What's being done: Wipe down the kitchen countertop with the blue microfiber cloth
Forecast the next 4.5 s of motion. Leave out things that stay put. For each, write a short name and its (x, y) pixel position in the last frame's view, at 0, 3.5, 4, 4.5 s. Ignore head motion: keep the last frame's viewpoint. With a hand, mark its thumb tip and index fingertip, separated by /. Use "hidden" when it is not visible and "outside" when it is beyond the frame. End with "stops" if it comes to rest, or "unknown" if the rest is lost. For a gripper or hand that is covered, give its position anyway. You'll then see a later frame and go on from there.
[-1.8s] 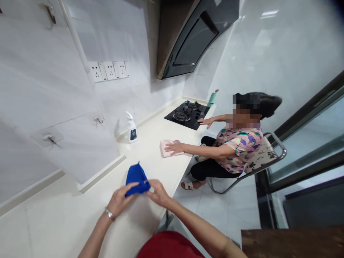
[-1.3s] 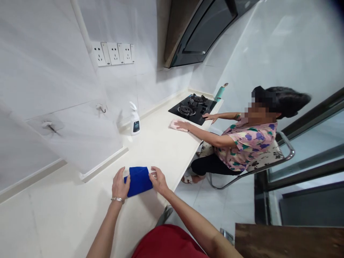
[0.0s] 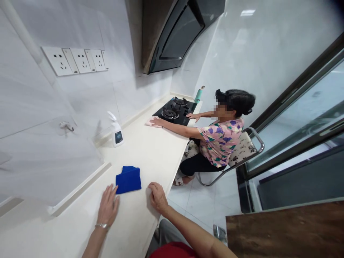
blue microfiber cloth: (128, 180) (168, 166) (151, 149) (125, 158)
right hand: (154, 197)/(147, 188) (163, 168)/(164, 161) (143, 152)/(147, 146) (118, 167)/(119, 158)

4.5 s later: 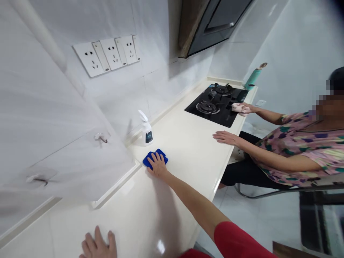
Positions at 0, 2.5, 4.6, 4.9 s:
blue microfiber cloth: (155, 159) (209, 182) (121, 220) (121, 220)
right hand: (148, 168)/(149, 158) (200, 182)/(201, 176) (287, 196)/(282, 189) (197, 207)/(191, 207)

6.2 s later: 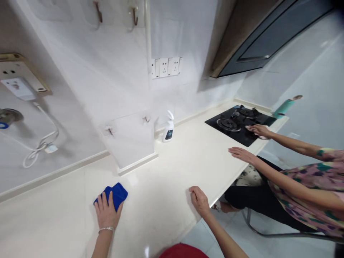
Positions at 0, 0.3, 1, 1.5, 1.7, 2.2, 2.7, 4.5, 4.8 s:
blue microfiber cloth: (112, 196) (109, 191) (104, 162) (104, 165) (102, 178) (113, 244) (153, 210) (134, 198) (176, 189)
left hand: (120, 201)/(113, 192) (117, 194)/(111, 186) (111, 163)/(109, 159) (110, 165)/(106, 163) (108, 181)/(103, 177) (122, 251)/(117, 236) (161, 216)/(158, 202) (146, 197)/(140, 189) (178, 197)/(180, 185)
right hand: (194, 193)/(190, 191) (194, 193)/(190, 191) (192, 202)/(190, 195) (266, 203)/(269, 198) (209, 196)/(206, 190) (198, 192)/(193, 187) (198, 192)/(194, 186) (197, 191)/(192, 184) (197, 190)/(192, 183)

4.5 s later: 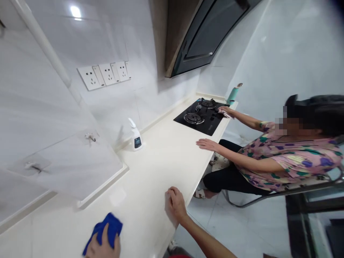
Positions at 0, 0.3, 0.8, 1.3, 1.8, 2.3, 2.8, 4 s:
blue microfiber cloth: (104, 234) (152, 204) (153, 209) (158, 193) (138, 161) (127, 156) (125, 154) (120, 221)
left hand: (118, 227)/(111, 218) (154, 212)/(154, 198) (111, 223)/(106, 212) (97, 223)/(87, 221) (97, 223)/(86, 220) unknown
right hand: (172, 199)/(166, 193) (172, 197)/(166, 192) (163, 208)/(156, 196) (156, 198)/(153, 187) (132, 165)/(134, 156) (126, 158)/(124, 153) (123, 155)/(120, 152) (123, 233)/(115, 223)

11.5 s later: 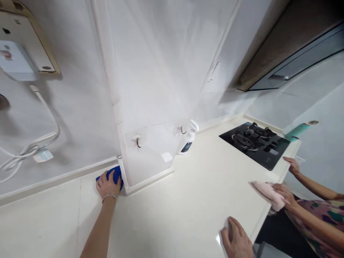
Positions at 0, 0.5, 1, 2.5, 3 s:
blue microfiber cloth: (111, 178) (111, 175) (131, 235) outside (80, 193)
left hand: (117, 176)/(113, 171) (118, 173)/(115, 168) (139, 248)/(139, 221) (21, 211)/(3, 220) (92, 185)/(85, 179)

